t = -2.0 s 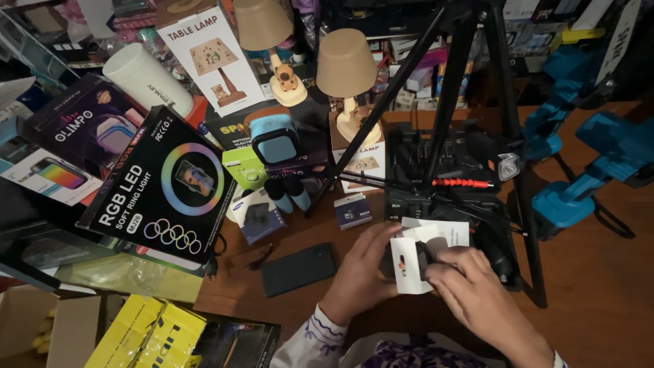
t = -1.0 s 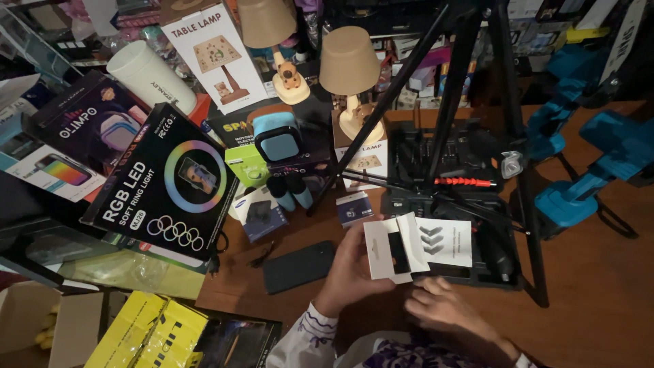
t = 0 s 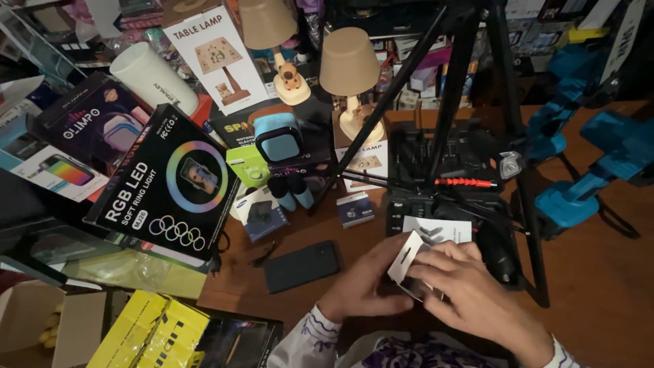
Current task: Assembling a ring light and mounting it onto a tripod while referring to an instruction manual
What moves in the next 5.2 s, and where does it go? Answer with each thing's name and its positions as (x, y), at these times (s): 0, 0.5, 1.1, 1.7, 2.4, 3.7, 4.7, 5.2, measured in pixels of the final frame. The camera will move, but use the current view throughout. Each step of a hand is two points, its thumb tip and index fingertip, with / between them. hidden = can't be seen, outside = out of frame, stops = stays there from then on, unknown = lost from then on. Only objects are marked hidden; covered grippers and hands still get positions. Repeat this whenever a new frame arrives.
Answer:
small navy and white cardboard box: (410, 268) (409, 266) (410, 265) (407, 271) (406, 288) (437, 271) (416, 254) (412, 247)
left hand: (413, 297)/(419, 235) (398, 258)/(413, 230) (398, 257)/(410, 229) (399, 257)/(416, 237) (406, 247)/(390, 270) (460, 310)/(468, 245) (403, 273)/(415, 238) (389, 258)/(395, 226)
right hand: (423, 291)/(406, 277) (420, 279)/(418, 269) (421, 276)/(421, 241) (411, 292)/(405, 260) (413, 283)/(397, 274) (431, 284)/(439, 274) (443, 262)/(427, 238) (444, 248)/(407, 226)

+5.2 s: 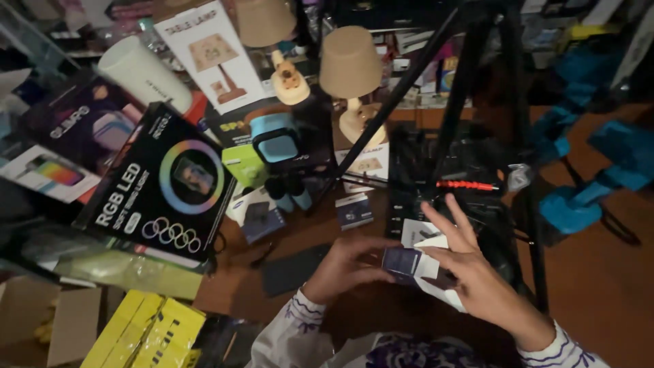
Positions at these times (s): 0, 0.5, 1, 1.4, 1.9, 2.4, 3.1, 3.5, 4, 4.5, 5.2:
small navy and white cardboard box: (417, 268) (405, 274) (408, 276) (391, 268) (388, 258) (389, 259) (388, 259) (387, 260) (384, 260) (392, 262) (398, 265)
left hand: (393, 279)/(400, 245) (395, 296)/(397, 255) (379, 281)/(378, 249) (358, 244)/(385, 246) (357, 236)/(382, 234) (360, 242)/(386, 238) (361, 243)/(382, 239) (356, 245)/(381, 240) (355, 241)/(379, 242) (364, 250)/(385, 244) (372, 251)/(386, 250)
right hand: (450, 268)/(413, 248) (442, 271)/(398, 260) (405, 291)/(401, 259) (414, 278)/(398, 264) (408, 277)/(421, 280) (402, 275)/(397, 251) (405, 264)/(388, 243) (404, 273)/(387, 246) (398, 271)/(383, 252) (402, 272)/(390, 248) (408, 263)/(386, 253)

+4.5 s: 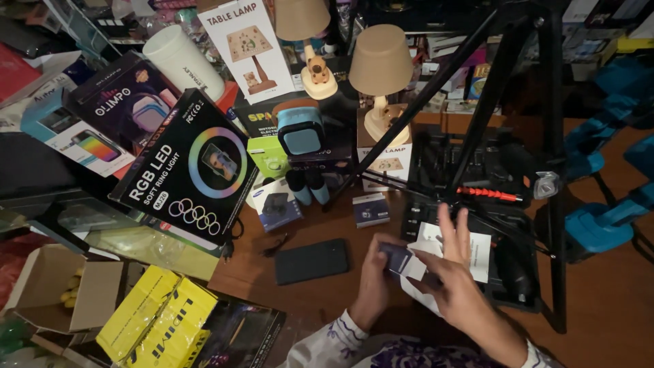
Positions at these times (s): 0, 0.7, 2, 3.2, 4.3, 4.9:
small navy and white cardboard box: (407, 267) (412, 270) (416, 270) (420, 270) (428, 267) (424, 260)
left hand: (380, 251)/(400, 248) (387, 253)/(401, 254) (385, 233)/(405, 247) (392, 235)/(405, 245) (392, 244)/(417, 240) (411, 251)/(411, 227)
right hand: (416, 278)/(406, 252) (423, 268)/(402, 257) (418, 280)/(417, 253) (408, 289)/(414, 243) (422, 276)/(432, 249) (431, 273)/(434, 254)

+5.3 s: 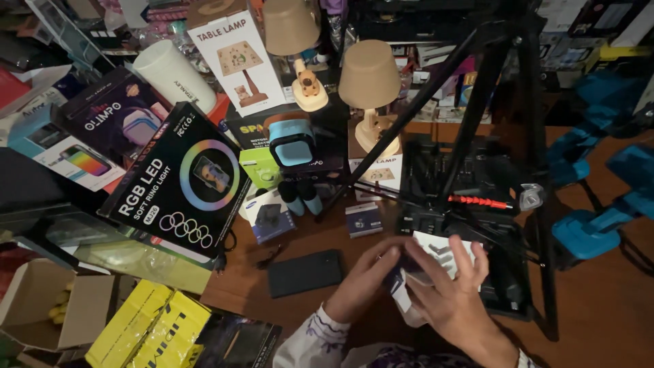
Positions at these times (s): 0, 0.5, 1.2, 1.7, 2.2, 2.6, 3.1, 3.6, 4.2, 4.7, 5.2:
small navy and white cardboard box: (404, 286) (407, 287) (409, 282) (400, 253) (408, 272) (403, 264) (410, 269) (407, 262) (399, 262) (408, 265) (367, 219)
black light with clear lens: hidden hidden hidden hidden hidden hidden hidden hidden (449, 279) (458, 281) (470, 282)
left hand: (397, 247)/(414, 242) (399, 246)/(421, 249) (391, 254)/(407, 248) (371, 238)/(384, 225) (405, 278)/(413, 248) (392, 267)/(396, 235) (397, 272)/(402, 239) (393, 268)/(397, 234) (381, 259)/(384, 237) (407, 294)/(394, 253) (365, 224)/(349, 214)
right hand: (408, 286)/(410, 279) (417, 289)/(410, 281) (413, 295)/(419, 270) (435, 275)/(430, 260) (423, 272)/(407, 263) (407, 288)/(414, 252) (410, 289)/(409, 256) (429, 277)/(423, 247) (419, 289)/(433, 250) (429, 281)/(442, 268) (468, 290)/(469, 266)

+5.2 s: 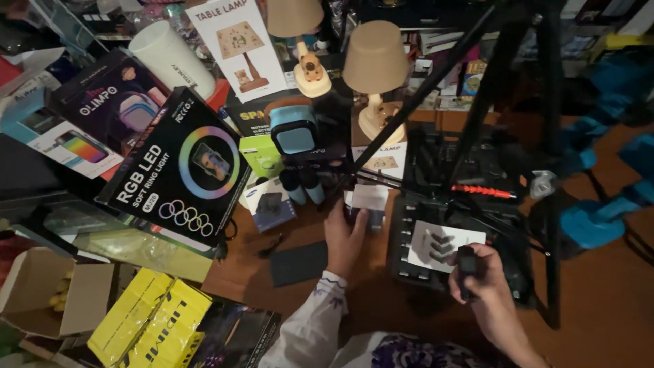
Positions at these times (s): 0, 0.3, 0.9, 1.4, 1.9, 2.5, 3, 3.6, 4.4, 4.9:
small navy and white cardboard box: (365, 208) (357, 228) stops
small black mounting clamp: hidden (429, 308) (425, 305) (417, 247) (422, 207) (414, 212) (414, 215) (411, 215) (419, 209) (429, 215)
black light with clear lens: (467, 270) (451, 268) (466, 288) (478, 256) (468, 215) (464, 219) (457, 221) (458, 220) (483, 234) (469, 229)
left hand: (363, 213)/(348, 203) (409, 260)/(397, 229) (433, 312)/(429, 301) (418, 262)/(409, 231) (420, 217)/(413, 193) (421, 213)/(421, 193) (428, 217)/(423, 200) (426, 221)/(415, 203) (422, 217)/(424, 200) (429, 222)/(427, 213)
right hand: (464, 277)/(466, 254) (459, 282)/(455, 254) (460, 303)/(464, 267) (473, 267)/(476, 241) (491, 233)/(486, 206) (486, 227)/(474, 205) (482, 224)/(466, 201) (481, 227)/(463, 201) (477, 250)/(491, 226) (505, 241)/(481, 228)

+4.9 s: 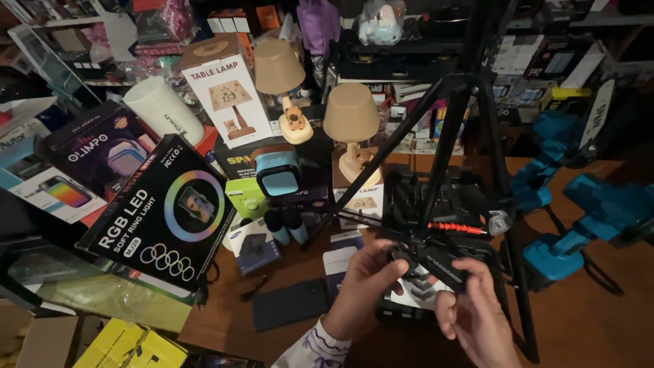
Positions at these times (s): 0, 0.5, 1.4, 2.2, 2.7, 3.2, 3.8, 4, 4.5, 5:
small black mounting clamp: (405, 256) (406, 260) (400, 257) (400, 253) (410, 264) (418, 269) (445, 283) (455, 287) (463, 297) (471, 307)
black light with clear lens: (443, 268) (446, 272) (441, 275) (431, 282) (433, 286) (437, 291) (470, 287) (479, 287) (478, 286) (490, 295)
left hand: (405, 262)/(403, 254) (407, 266)/(400, 254) (409, 263)/(401, 259) (406, 262)/(405, 249) (417, 275)/(417, 252) (421, 277)/(425, 254) (451, 300)/(444, 267) (456, 301)/(458, 268) (462, 311)/(464, 286) (471, 314)/(473, 300)
right hand: (476, 278)/(454, 267) (462, 293)/(451, 261) (452, 296)/(445, 264) (437, 306)/(437, 261) (431, 318)/(444, 267) (432, 328)/(435, 285) (462, 305)/(479, 278) (478, 306)/(486, 277) (490, 300)/(489, 275) (486, 296)/(482, 266)

